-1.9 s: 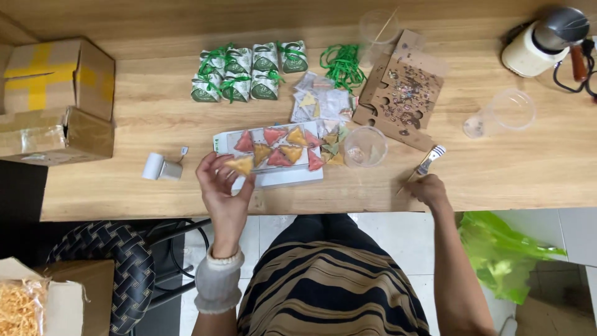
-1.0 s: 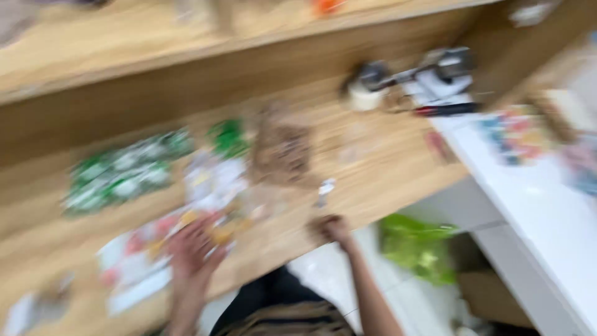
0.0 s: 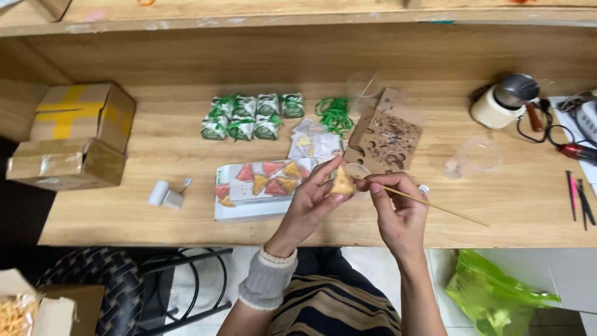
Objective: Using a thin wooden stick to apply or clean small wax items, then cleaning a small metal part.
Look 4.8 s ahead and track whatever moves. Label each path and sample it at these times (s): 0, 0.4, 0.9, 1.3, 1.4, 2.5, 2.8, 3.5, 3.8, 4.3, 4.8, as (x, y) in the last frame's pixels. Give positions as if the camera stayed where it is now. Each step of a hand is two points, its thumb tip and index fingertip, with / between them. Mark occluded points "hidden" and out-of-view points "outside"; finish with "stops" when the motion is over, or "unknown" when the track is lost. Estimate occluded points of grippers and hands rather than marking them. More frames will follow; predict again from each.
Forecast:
thin wooden stick: (424, 203) (403, 214) (401, 215) (395, 213) (393, 212) (412, 209) (404, 208) (400, 206) (398, 207) (395, 205) (401, 203)
left hand: (342, 197)/(340, 157) (342, 201)/(341, 159) (341, 199)/(339, 158) (344, 201)/(340, 159) (344, 200)/(340, 160) (346, 200)/(337, 162) (348, 202)/(334, 164) (348, 200)/(328, 166) stops
right hand: (373, 185)/(370, 181) (359, 183)/(356, 179) (352, 186)/(350, 182) (353, 183)/(352, 178) (354, 183)/(352, 178) (364, 186)/(364, 187) (358, 186)/(361, 185) stops

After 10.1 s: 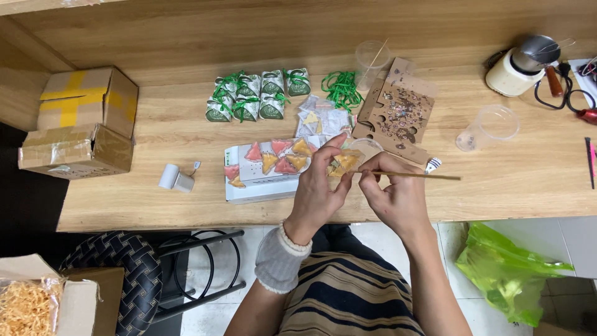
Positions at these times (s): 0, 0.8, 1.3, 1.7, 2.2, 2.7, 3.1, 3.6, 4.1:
thin wooden stick: (407, 175) (453, 164) (436, 190) (458, 169) (420, 159) (419, 146) hidden hidden hidden
yellow wax triangle: (346, 162) (351, 149) (363, 159) (368, 158) (370, 158) (367, 155) (374, 154) (366, 152) (363, 156)
small striped metal brush: (431, 167) (431, 167) (435, 172) (443, 159) (400, 151) (391, 152) (404, 152) (416, 152) (417, 172)
left hand: (351, 173)/(338, 149) (366, 160)/(353, 132) (373, 170)/(363, 142) (368, 171)/(371, 136) (372, 171)/(370, 131) (371, 169)/(368, 132) (371, 168)/(370, 131) (369, 160)/(360, 135) (348, 153)/(361, 145)
right hand: (368, 173)/(366, 172) (456, 156)/(444, 160) (424, 188)/(427, 198) (434, 180)/(432, 187) (407, 160)/(410, 171) (411, 157)/(412, 168) (408, 161)/(412, 175) (426, 166)/(421, 177) (419, 170)/(419, 170)

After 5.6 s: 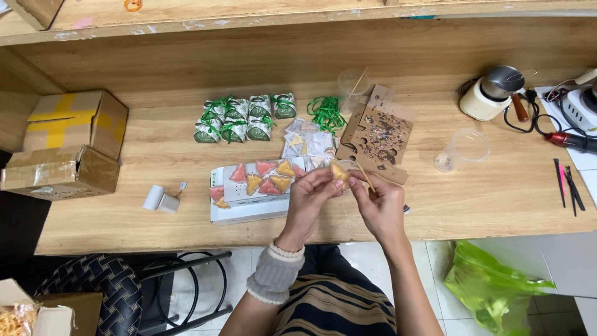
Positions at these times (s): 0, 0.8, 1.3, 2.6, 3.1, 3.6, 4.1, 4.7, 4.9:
thin wooden stick: (366, 177) (386, 175) (391, 176) (378, 174) stops
yellow wax triangle: (340, 174) (341, 182) (192, 207) (200, 211) stops
left hand: (338, 182)/(339, 171) (340, 184)/(338, 173) (196, 212)/(185, 203) (254, 190)/(239, 174) (252, 189)/(238, 174) (277, 207)/(267, 188) (267, 195)/(253, 182) (296, 203)/(285, 185) (297, 199)/(283, 185)
right hand: (353, 180)/(354, 173) (356, 182)/(349, 180) (368, 185)/(366, 181) (362, 190)/(360, 188) stops

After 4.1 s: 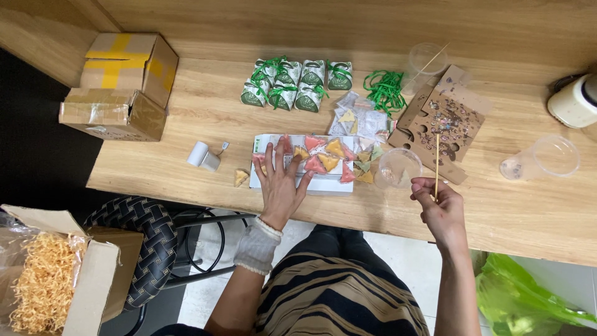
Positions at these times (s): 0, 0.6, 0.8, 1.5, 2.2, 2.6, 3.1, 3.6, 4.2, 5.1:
thin wooden stick: (437, 173) (437, 172) (436, 172) (434, 172) (498, 215) (477, 230) (474, 236) (454, 227) (450, 218) (462, 215)
yellow wax triangle: (328, 162) (328, 162) (328, 162) (333, 164) (400, 187) (402, 187) (398, 184) (394, 181) (388, 178) (386, 177)
left hand: (311, 173)/(299, 156) (342, 187)/(332, 165) (342, 183)/(330, 165) (336, 179)/(328, 157) (391, 203)/(385, 145) (392, 204)/(390, 148) (391, 201)/(391, 146) (389, 198)/(391, 145) (383, 194)/(388, 146) (386, 192)/(384, 144)
right hand: (415, 187)/(413, 184) (415, 185)/(412, 183) (415, 186)/(412, 184) (414, 185)/(410, 184) (445, 189)/(441, 184) (426, 189)/(432, 191) (419, 192)/(421, 193) (414, 185)/(414, 185) (412, 184)/(413, 187) (422, 188)/(420, 191)

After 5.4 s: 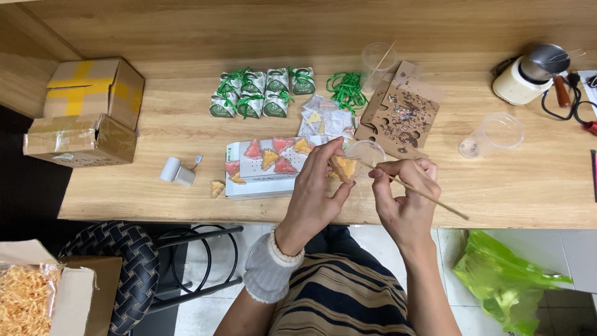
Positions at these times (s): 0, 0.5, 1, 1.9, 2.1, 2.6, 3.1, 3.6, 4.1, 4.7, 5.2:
right hand: (379, 171)/(380, 174) (382, 169)/(382, 172) (379, 169)/(377, 172) (370, 181)/(372, 183) (370, 182)/(373, 183) (369, 179)/(369, 182) (373, 178)/(373, 182) (366, 177)/(366, 179) (368, 180)/(367, 182) (368, 179)/(367, 182) (375, 182)/(373, 185)

